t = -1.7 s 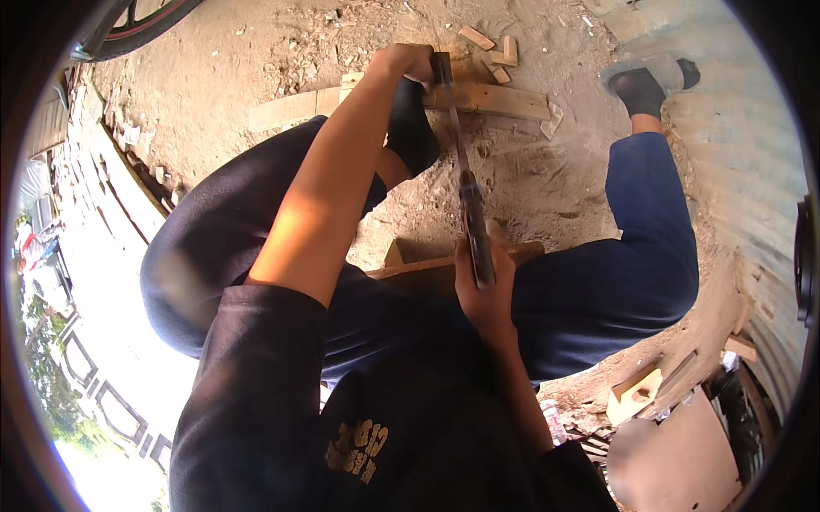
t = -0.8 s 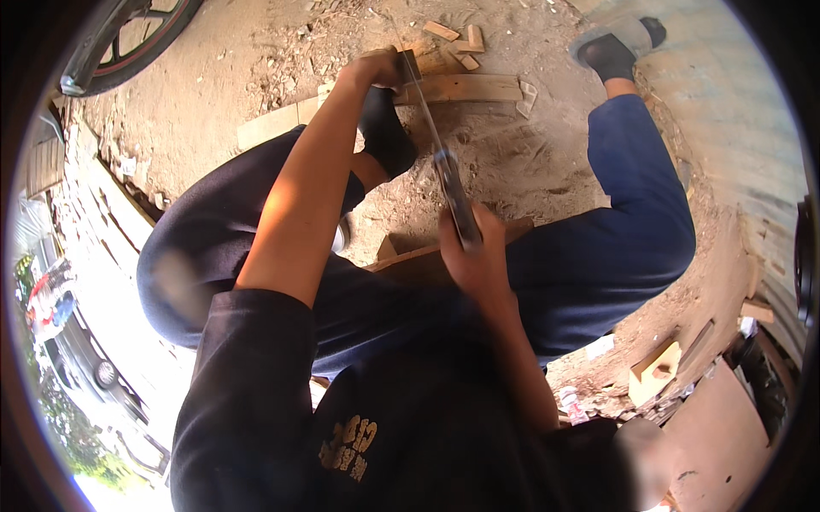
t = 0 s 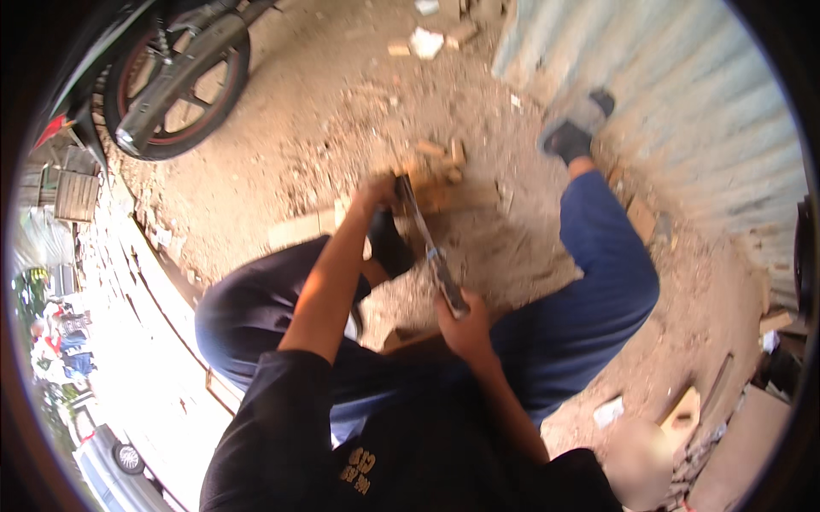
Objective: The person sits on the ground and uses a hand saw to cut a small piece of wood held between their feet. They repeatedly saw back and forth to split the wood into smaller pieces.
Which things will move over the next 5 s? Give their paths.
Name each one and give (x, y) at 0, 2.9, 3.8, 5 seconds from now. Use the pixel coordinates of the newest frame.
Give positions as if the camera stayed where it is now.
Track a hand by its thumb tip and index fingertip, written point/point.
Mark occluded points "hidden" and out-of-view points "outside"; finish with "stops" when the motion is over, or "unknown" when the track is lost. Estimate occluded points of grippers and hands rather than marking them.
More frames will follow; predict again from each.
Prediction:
hand saw: (432, 253) (422, 251) (437, 251) (451, 247)
small dark wooden block: (401, 192) (379, 221) (402, 210) (403, 208)

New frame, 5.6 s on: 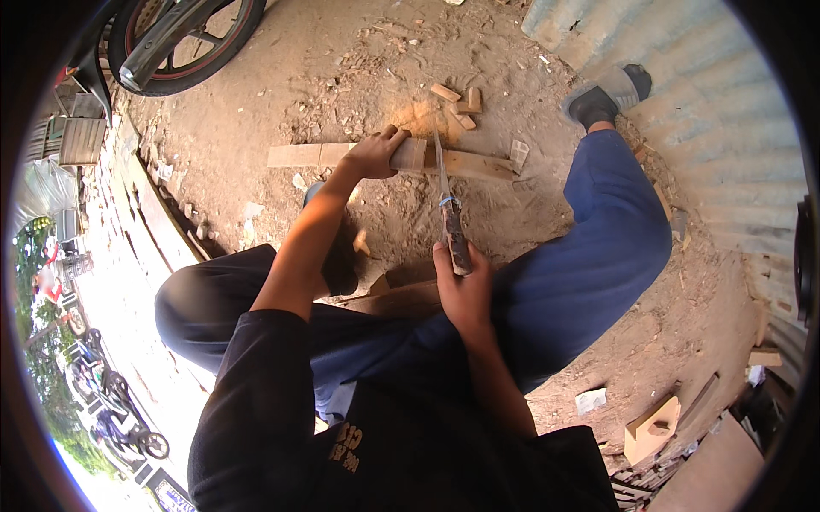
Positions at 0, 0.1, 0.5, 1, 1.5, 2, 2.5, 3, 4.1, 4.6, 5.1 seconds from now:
hand saw: (446, 196) (445, 192) (444, 193) (451, 191) (464, 188) (456, 191) (458, 189) (458, 188) (457, 187) (454, 203) (459, 223)
right hand: (436, 246)/(441, 256) (435, 244)/(441, 254) (442, 245)/(447, 258) (447, 246)/(453, 261) (459, 246)/(461, 256) (452, 246)/(455, 257) (453, 244)/(455, 255) (453, 245)/(456, 253) (453, 244)/(454, 254) (457, 261)/(460, 272) (464, 283)/(468, 293)

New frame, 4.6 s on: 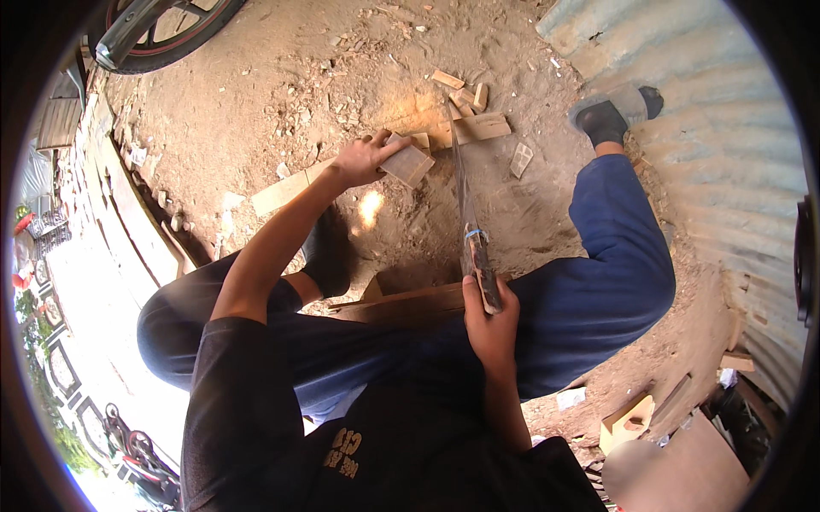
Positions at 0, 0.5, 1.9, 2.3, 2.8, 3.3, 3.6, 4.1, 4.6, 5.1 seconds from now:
hand saw: (469, 215) (474, 238) (493, 224) (475, 218) (480, 214) (473, 212) stops
small dark wooden block: (407, 163) (409, 153) (413, 145) (420, 149) (412, 154) stops
left hand: (384, 170)/(412, 138) (390, 169)/(408, 128) (424, 170)/(402, 123) (432, 174)/(415, 126) outside unknown
right hand: (470, 277)/(470, 288) (476, 301)/(479, 310) (498, 294)/(497, 303) (479, 287)/(480, 290) (478, 276)/(478, 281) (473, 268)/(475, 277) (471, 269)/(474, 279) (472, 268)/(476, 283) (470, 267)/(475, 283) (467, 266)/(470, 276)

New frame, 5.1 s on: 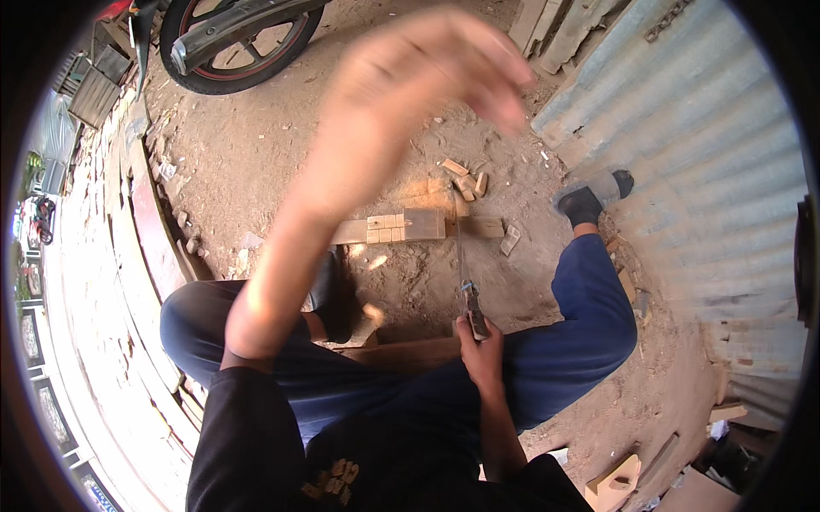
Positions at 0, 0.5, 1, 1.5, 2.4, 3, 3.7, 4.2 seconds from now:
hand saw: (464, 273) (463, 273) (463, 273) (464, 273) (458, 251) (467, 275) stops
left hand: (485, 85)/(512, 78) outside outside outside (489, 346)/(500, 325) (373, 248)/(373, 216) (417, 243)/(416, 206) (419, 239)/(413, 206)

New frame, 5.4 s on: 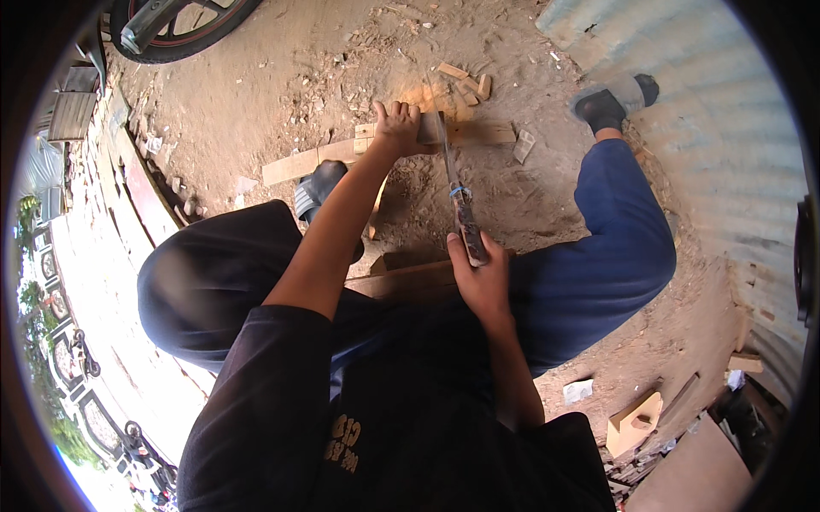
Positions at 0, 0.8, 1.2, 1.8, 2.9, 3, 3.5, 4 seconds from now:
hand saw: (455, 182) (455, 182) (462, 194) (452, 201) (455, 198) (457, 205) (457, 196) (453, 195)
left hand: (435, 153)/(409, 110) (421, 147)/(414, 111) (429, 149)/(413, 111) (418, 154)/(417, 102) (430, 158)/(419, 111) (429, 148)/(417, 104) (425, 149)/(421, 114) (421, 148)/(423, 114)
right hand: (452, 238)/(459, 247) (455, 235)/(460, 245) (464, 250)/(469, 261) (459, 258)/(462, 271) (456, 257)/(459, 265) (457, 265)/(460, 272) (458, 252)/(461, 261) (454, 248)/(458, 260)

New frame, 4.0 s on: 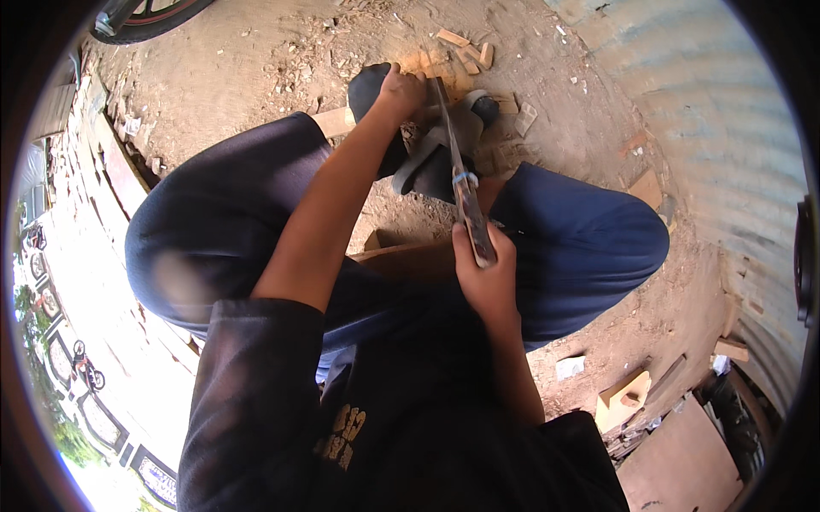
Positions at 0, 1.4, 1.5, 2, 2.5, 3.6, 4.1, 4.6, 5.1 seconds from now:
hand saw: (459, 169) (460, 154) (457, 130) (460, 153) (458, 149) (498, 148) (483, 135) (454, 132) (509, 124)
left hand: (418, 116)/(420, 81) (414, 116)/(417, 83) (416, 116)/(412, 82) (424, 128)/(420, 93) (422, 140)/(416, 89) (410, 111)/(417, 75) (422, 116)/(418, 74) (424, 113)/(415, 74) (436, 118)/(420, 71)
right hand: (459, 227)/(462, 238) (459, 200)/(459, 214) (458, 183)/(460, 198) (461, 210)/(459, 218) (463, 205)/(462, 213) (485, 212)/(485, 218) (481, 209)/(477, 208) (455, 193)/(455, 196) (503, 203)/(494, 200)

